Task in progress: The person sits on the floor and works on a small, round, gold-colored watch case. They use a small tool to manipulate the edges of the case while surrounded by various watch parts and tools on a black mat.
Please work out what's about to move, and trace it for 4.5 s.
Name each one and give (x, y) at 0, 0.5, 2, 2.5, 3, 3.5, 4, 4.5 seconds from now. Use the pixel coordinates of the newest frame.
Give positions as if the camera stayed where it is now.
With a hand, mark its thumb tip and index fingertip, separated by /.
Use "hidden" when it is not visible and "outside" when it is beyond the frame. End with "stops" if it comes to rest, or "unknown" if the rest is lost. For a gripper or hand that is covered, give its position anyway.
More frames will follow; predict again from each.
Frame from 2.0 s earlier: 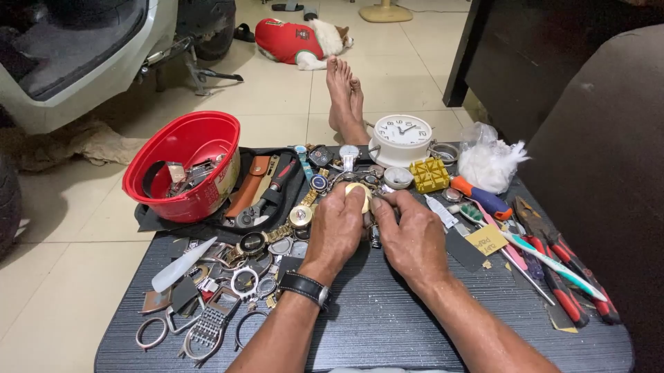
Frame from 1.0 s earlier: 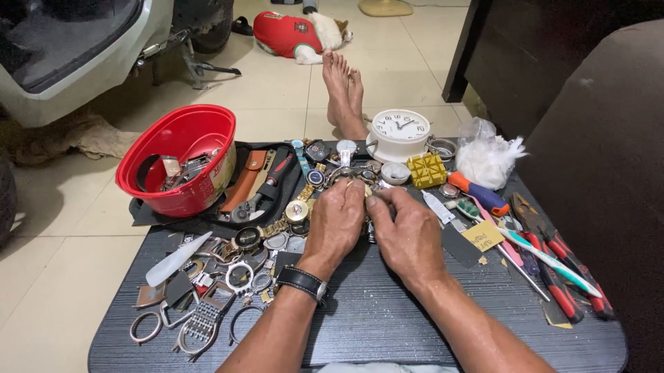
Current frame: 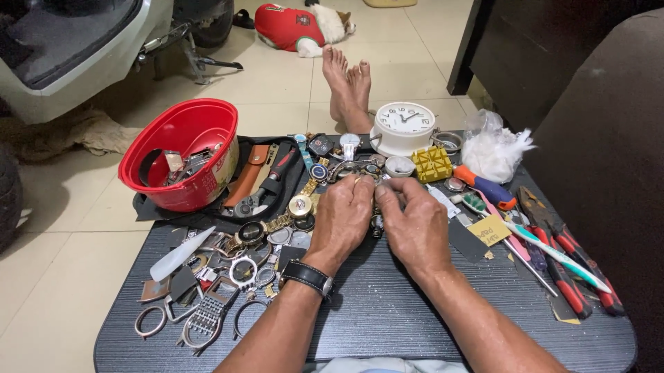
round gold watch case: (364, 186) (365, 188) (365, 189) (367, 192) (367, 192) (370, 191) (367, 218) (369, 222)
left hand: (366, 181)/(373, 204) (366, 181)/(370, 204) (363, 183)/(372, 204) (359, 174)/(370, 201) (362, 176)/(370, 201) (357, 177)/(370, 202) (360, 212)/(361, 236) (362, 215)/(366, 239)
right hand: (385, 189)/(386, 186) (385, 190)/(384, 188) (387, 188)/(386, 187) (388, 191)/(387, 188) (383, 191)/(385, 188) (378, 199)/(380, 193) (375, 237)/(379, 224) (378, 238)/(380, 227)

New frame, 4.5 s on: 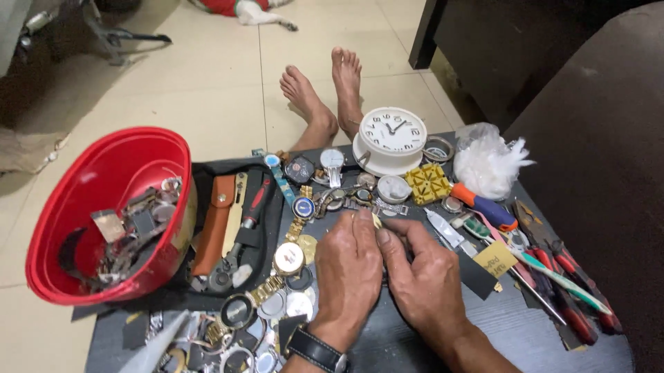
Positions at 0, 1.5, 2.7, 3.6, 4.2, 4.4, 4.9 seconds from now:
round gold watch case: (373, 222) (365, 196) (371, 207) stops
left hand: (367, 215)/(371, 240) (350, 183)/(363, 206) (357, 197)/(371, 205) (356, 196)/(368, 205) stops
right hand: (383, 240)/(385, 227) (379, 202)/(377, 198) (381, 212)/(379, 207) (381, 207)/(384, 208) (383, 204)/(384, 206) stops

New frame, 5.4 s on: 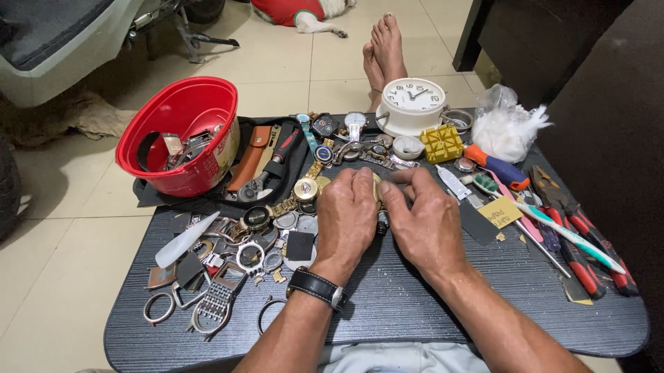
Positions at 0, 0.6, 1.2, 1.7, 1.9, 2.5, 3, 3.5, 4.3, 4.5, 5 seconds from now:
left hand: (360, 172)/(371, 187) (370, 171)/(376, 190) (361, 174)/(373, 192) (360, 172)/(374, 190) (360, 172)/(373, 190) (363, 174)/(372, 194) (348, 169)/(367, 187) (353, 168)/(372, 182) (361, 169)/(377, 195) (362, 168)/(377, 195) (371, 172)/(384, 197)
right hand: (387, 184)/(391, 179) (385, 189)/(387, 187) (389, 183)/(393, 186) (386, 183)/(388, 188) (388, 183)/(392, 187) (383, 190)/(389, 193) (384, 192)/(390, 194) (390, 187)/(395, 190) (385, 192)/(391, 195) (385, 192)/(389, 194) (393, 183)/(393, 189)

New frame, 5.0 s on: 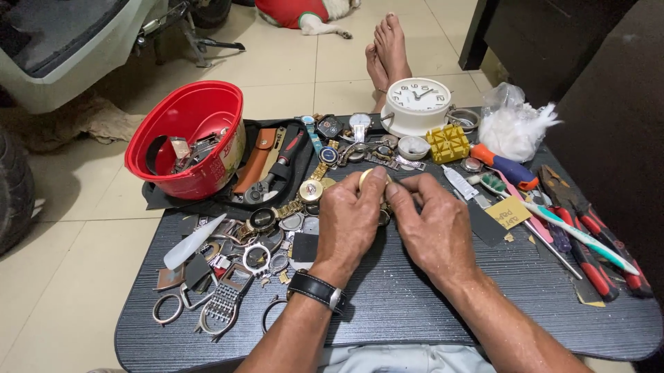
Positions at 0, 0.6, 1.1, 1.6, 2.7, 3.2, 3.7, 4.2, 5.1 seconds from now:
left hand: (375, 173)/(388, 198) (371, 169)/(380, 187) (365, 167)/(378, 191) (366, 169)/(379, 198) (362, 167)/(377, 196) (363, 167)/(377, 197) (371, 169)/(380, 198) (367, 170)/(383, 196) (362, 169)/(378, 197)
right hand: (397, 185)/(397, 190) (392, 187)/(396, 184) (397, 185)/(398, 186) (391, 190)/(392, 191) (395, 186)/(397, 191) (383, 197)/(390, 199) (393, 190)/(395, 195) (394, 188)/(396, 192) (384, 199)/(391, 199)

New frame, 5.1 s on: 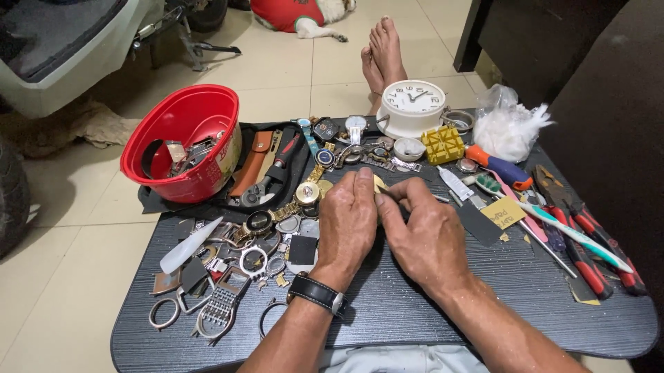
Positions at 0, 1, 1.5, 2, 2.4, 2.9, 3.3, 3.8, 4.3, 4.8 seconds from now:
round gold watch case: (376, 188) (372, 182) (367, 182) (334, 171) (355, 178) (367, 186) (370, 190) (373, 189) stops
left hand: (357, 172)/(374, 199) (359, 170)/(374, 197) (367, 175)/(378, 198) (324, 163)/(348, 175) (348, 170)/(362, 181) (357, 176)/(369, 194) (363, 179)/(378, 193) (357, 173)/(374, 198) stops
right hand: (379, 200)/(386, 201) (378, 191)/(385, 195) (394, 182)/(398, 184) (377, 210)/(381, 205) (393, 187)/(391, 191) (392, 194)/(391, 205) (398, 188)/(398, 199) (387, 199)/(391, 207) stops

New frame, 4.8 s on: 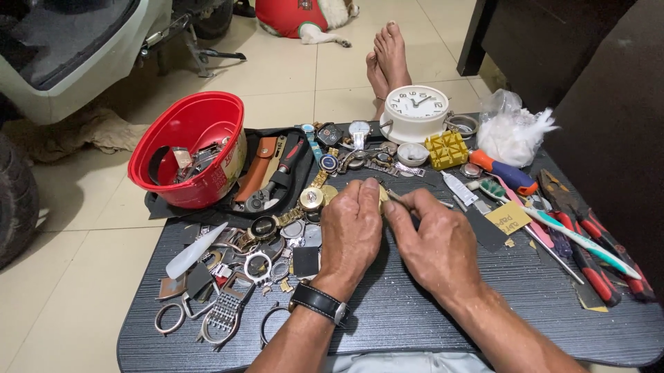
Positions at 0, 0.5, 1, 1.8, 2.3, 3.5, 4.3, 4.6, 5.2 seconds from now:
left hand: (365, 181)/(378, 206) (365, 183)/(379, 208) (367, 184)/(380, 208) (372, 187)/(384, 212) (369, 183)/(382, 207) (366, 190)/(382, 204) (368, 185)/(382, 205) (366, 184)/(381, 204) (378, 184)/(383, 200)

